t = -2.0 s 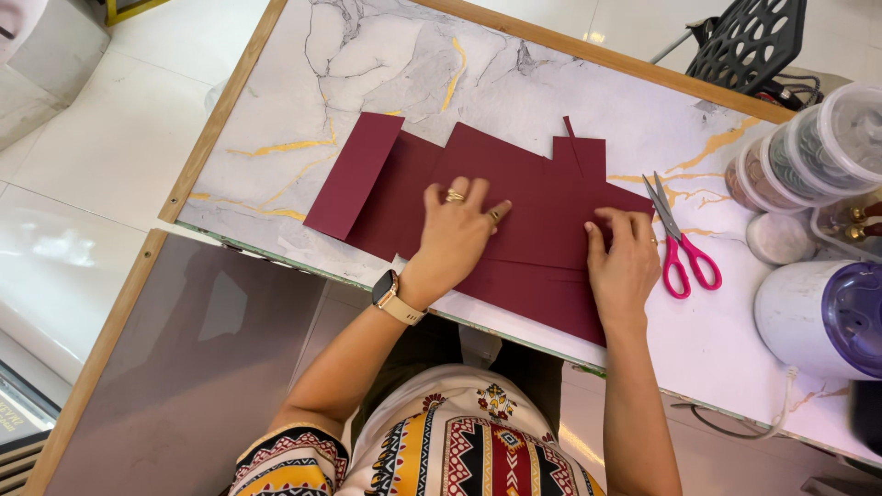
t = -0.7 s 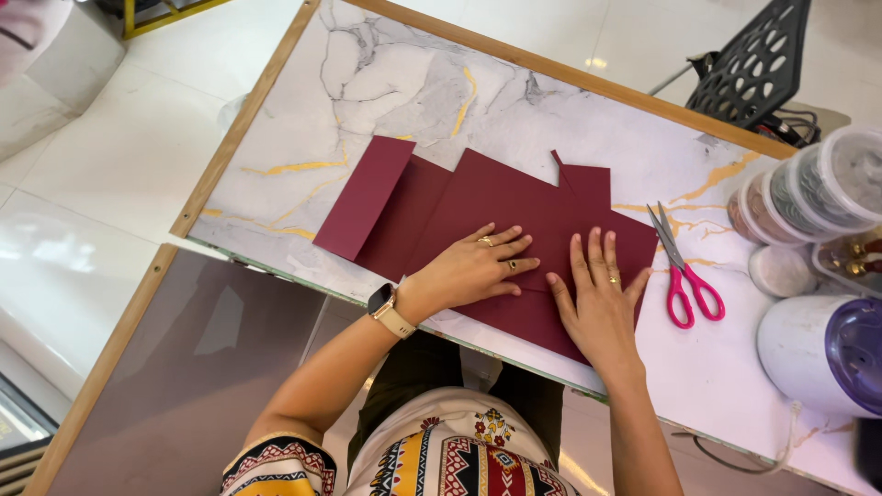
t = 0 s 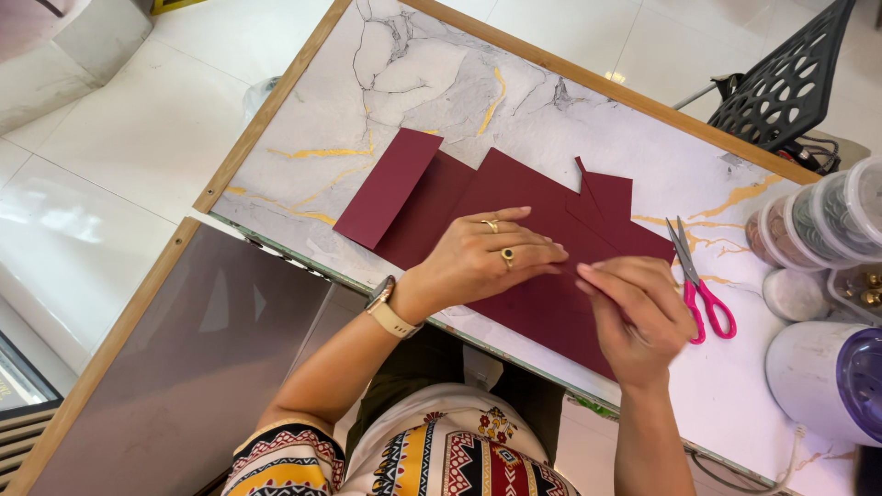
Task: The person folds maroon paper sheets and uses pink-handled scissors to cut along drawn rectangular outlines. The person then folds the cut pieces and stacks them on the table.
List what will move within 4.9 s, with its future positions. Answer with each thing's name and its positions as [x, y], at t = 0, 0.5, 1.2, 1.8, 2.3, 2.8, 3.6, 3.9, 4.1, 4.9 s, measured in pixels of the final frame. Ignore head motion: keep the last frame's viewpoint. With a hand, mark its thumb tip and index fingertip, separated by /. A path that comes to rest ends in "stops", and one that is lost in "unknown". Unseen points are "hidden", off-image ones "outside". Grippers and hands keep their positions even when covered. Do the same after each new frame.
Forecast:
folded maroon paper card: [407, 197] [407, 197] [407, 197] [424, 137] [561, 188] [566, 210] [544, 237] [563, 220] [559, 197] [436, 123]
folded maroon paper card: [586, 255] [675, 207] [568, 212] [573, 197] [617, 201] [614, 221] [593, 258] [624, 235] [612, 218] [574, 132]
left hand: [561, 266]/[567, 255] [483, 205]/[502, 183] [476, 193]/[450, 142] [375, 159]/[369, 100] [510, 239]/[507, 165] [507, 234]/[493, 177] [527, 288]/[527, 194] [561, 298]/[534, 191] [512, 229]/[495, 162] [402, 166]/[401, 128]
right hand: [573, 277]/[582, 275] [657, 304]/[648, 302] [590, 258]/[621, 223] [582, 245]/[621, 205] [592, 241]/[636, 206] [606, 246]/[660, 210] [564, 275]/[575, 269] [567, 261]/[610, 239] [561, 244]/[604, 199] [593, 204]/[600, 196]

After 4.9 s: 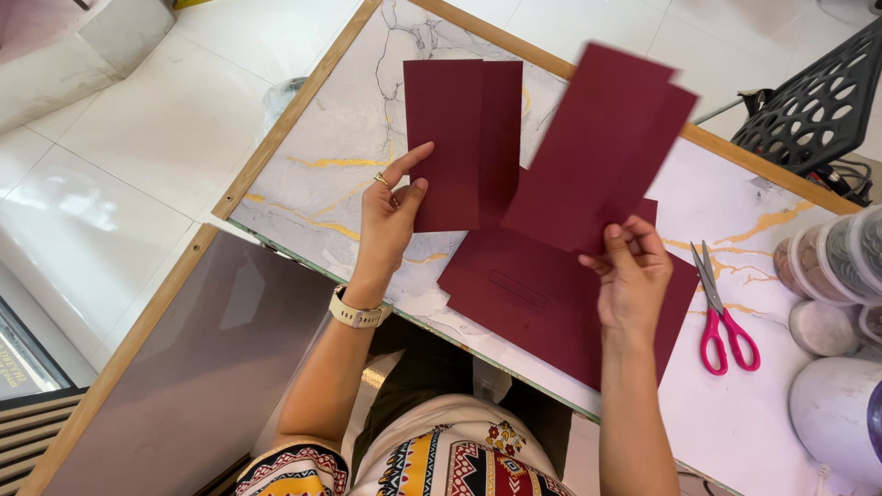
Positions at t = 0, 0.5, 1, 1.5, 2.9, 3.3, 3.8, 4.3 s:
folded maroon paper card: [462, 142] [514, 175] [526, 200] [437, 174] [403, 198] stops
folded maroon paper card: [601, 152] [558, 168] [551, 206] [453, 186] stops
large maroon sheet with drawn rectangle: [558, 289] [558, 289] [558, 289] [558, 289] [558, 289] [584, 289] [602, 256] [642, 297]
pink-handled scissors: [717, 309] [717, 309] [717, 309] [717, 309] [717, 309] [748, 333] [747, 369] [862, 367]
bunch of maroon paper scraps: [644, 214] [644, 214] [644, 214] [644, 214] [659, 177] [681, 200] stops
left hand: [425, 183]/[425, 146] [470, 197]/[435, 139] [480, 205]/[473, 166] [399, 181]/[420, 150] [568, 258]/[580, 199] [551, 369]/[576, 330] [565, 309]/[568, 304] [578, 353]/[580, 351]
right hand: [618, 228]/[626, 220] [544, 231]/[621, 182] [529, 246]/[589, 190] [556, 297]/[566, 255] [678, 206]/[691, 174] [747, 365]/[768, 355] [720, 395]/[742, 410] [814, 396]/[756, 325]

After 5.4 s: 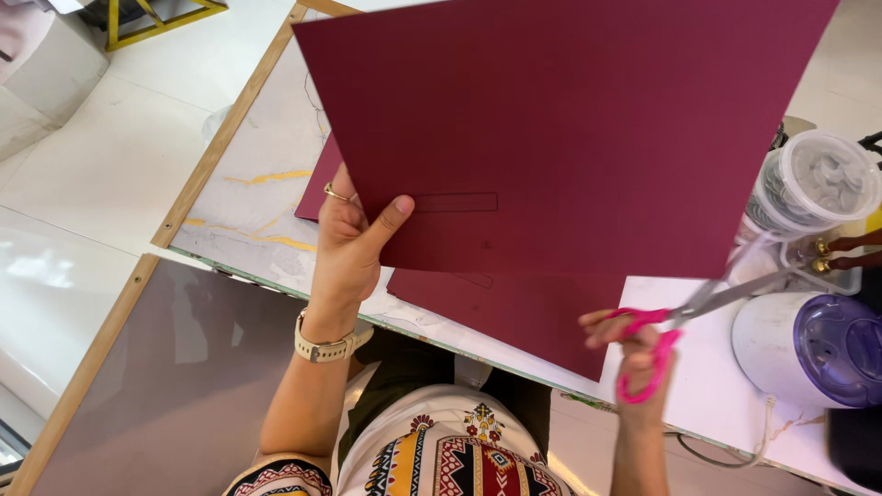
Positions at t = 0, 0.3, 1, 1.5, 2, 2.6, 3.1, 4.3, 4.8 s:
large maroon sheet with drawn rectangle: [558, 138] [557, 127] [553, 155] [543, 151] [542, 151] [541, 149] [539, 155] stops
pink-handled scissors: [682, 314] [603, 319] [590, 306] [578, 303] [576, 301] [576, 304] [591, 306] [582, 304] [579, 306]
left hand: [408, 199]/[383, 143] [406, 192]/[373, 131] [409, 212]/[384, 166] [406, 209]/[383, 166] [408, 208]/[386, 165] [410, 203]/[390, 160] [414, 192]/[399, 153] stops
right hand: [643, 360]/[603, 344] [567, 366]/[544, 352] [552, 350]/[537, 341] [539, 338]/[535, 350] [535, 328]/[537, 353] [540, 338]/[540, 355] [562, 352]/[560, 362] [550, 341]/[558, 366] [549, 344]/[556, 367]

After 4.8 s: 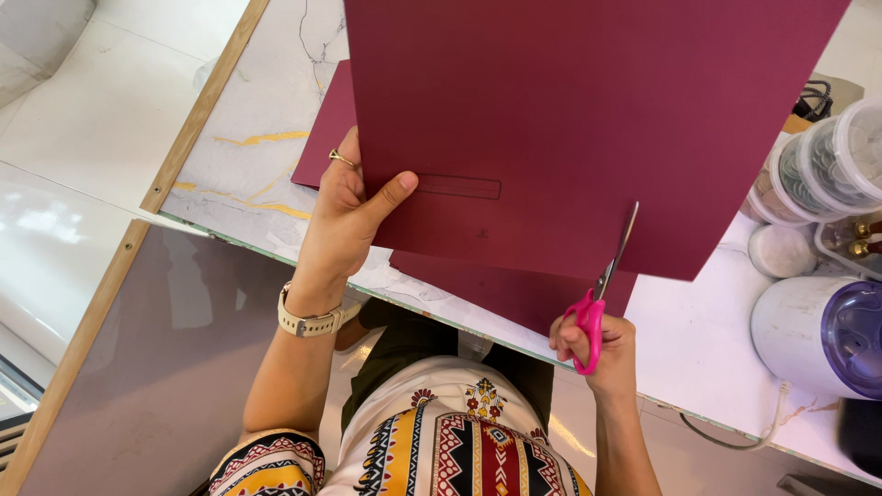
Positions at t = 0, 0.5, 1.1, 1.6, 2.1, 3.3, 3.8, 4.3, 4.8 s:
large maroon sheet with drawn rectangle: [568, 130] [578, 163] [577, 163] [572, 186] [562, 189] [547, 225] [539, 229] [531, 257] [531, 252]
pink-handled scissors: [598, 295] [615, 291] [613, 294] [629, 290] [625, 291] [637, 291] [626, 298] stops
wide maroon paper offcut: hidden hidden hidden [763, 229] [758, 247] [767, 279] [730, 264] [695, 275] [688, 264]
left hand: [416, 167]/[398, 112] [433, 184]/[422, 131] [429, 185]/[421, 132] [435, 204]/[428, 148] [436, 212]/[429, 157] [442, 236]/[440, 187] [439, 240]/[437, 186] [440, 262]/[442, 213] [439, 261]/[441, 212]
right hand: [561, 328]/[566, 352] [567, 312]/[568, 336] [557, 308]/[570, 344] [568, 317]/[567, 320] [562, 313]/[572, 330] [584, 326]/[586, 339] [592, 342]/[578, 348] [591, 336]/[575, 342] [585, 326]/[576, 334]

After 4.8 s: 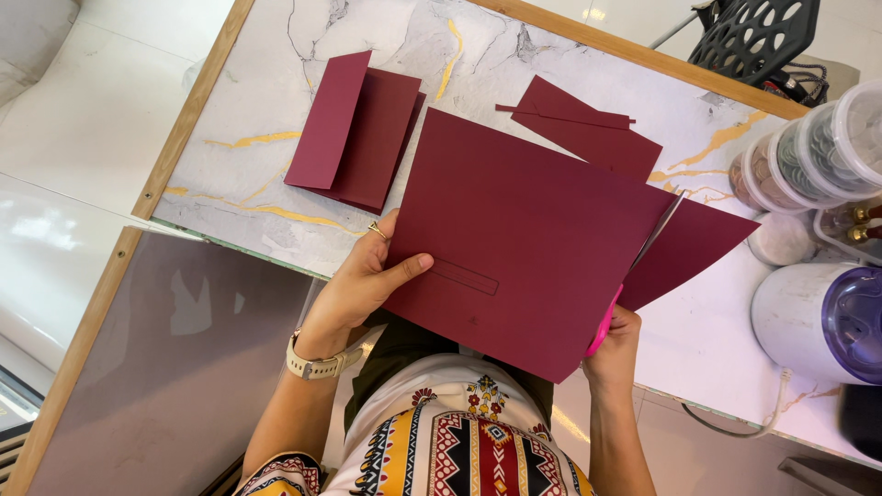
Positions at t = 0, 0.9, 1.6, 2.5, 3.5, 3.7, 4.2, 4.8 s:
large maroon sheet with drawn rectangle: [526, 242] [513, 222] [553, 138] [489, 83] [497, 88] [500, 89] [506, 93] [538, 130]
pink-handled scissors: [626, 280] [716, 246] [746, 275] [608, 274] [607, 277] [606, 277] [606, 279] [623, 281]
wide maroon paper offcut: [685, 248] [646, 149] stops
left hand: [433, 254]/[433, 204] [428, 236]/[433, 183] [488, 233]/[461, 182] [420, 181]/[390, 129] [426, 182]/[397, 127] [427, 179]/[398, 124] [429, 181]/[406, 129] [445, 208]/[425, 159]
right hand: [584, 316]/[575, 324] [651, 261]/[639, 239] [652, 243]/[665, 245] [576, 320]/[567, 323] [571, 318]/[567, 331] [568, 315]/[568, 334] [567, 320]/[569, 339] [572, 309]/[571, 333]

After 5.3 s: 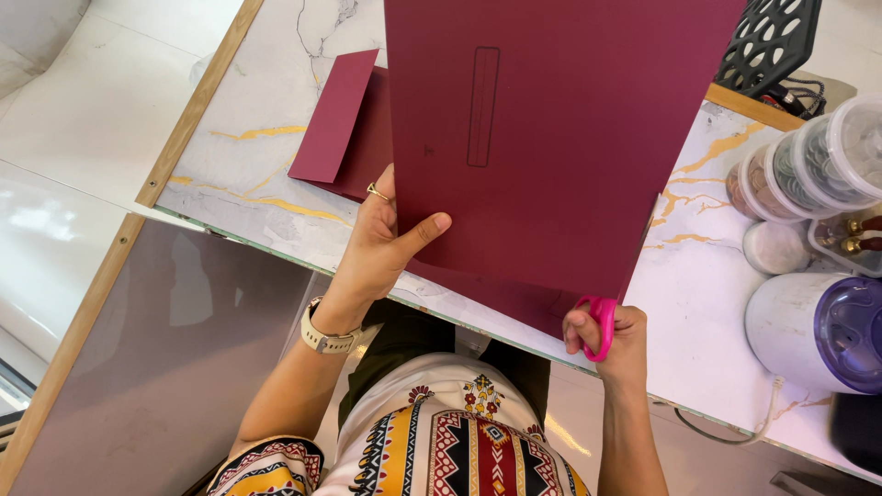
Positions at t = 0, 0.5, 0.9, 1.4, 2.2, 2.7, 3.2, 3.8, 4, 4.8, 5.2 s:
large maroon sheet with drawn rectangle: [546, 138] [562, 170] [562, 172] [563, 210] [557, 236] [559, 240] [547, 238] [517, 228] [522, 236] [517, 112] [510, 96]
pink-handled scissors: [615, 292] [639, 285] [630, 303] [646, 291] [652, 293] [653, 294] [645, 279] [696, 251] [752, 264] [650, 268] [603, 281]
left hand: [450, 212]/[435, 161] [462, 230]/[454, 176] [464, 232]/[455, 178] [469, 256]/[462, 200] [464, 280]/[461, 227] [467, 283]/[466, 231] [456, 279]/[456, 230] [436, 253]/[434, 212] [438, 236]/[448, 207] [427, 192]/[395, 119] [412, 172]/[380, 102]
right hand: [562, 309]/[570, 337] [574, 312]/[585, 334] [574, 312]/[582, 320] [583, 306]/[590, 318] [589, 307]/[594, 326] [593, 307]/[596, 330] [590, 295]/[593, 321] [654, 261]/[637, 260] [644, 249]/[652, 248] [596, 304]/[574, 287] [565, 333]/[551, 327]

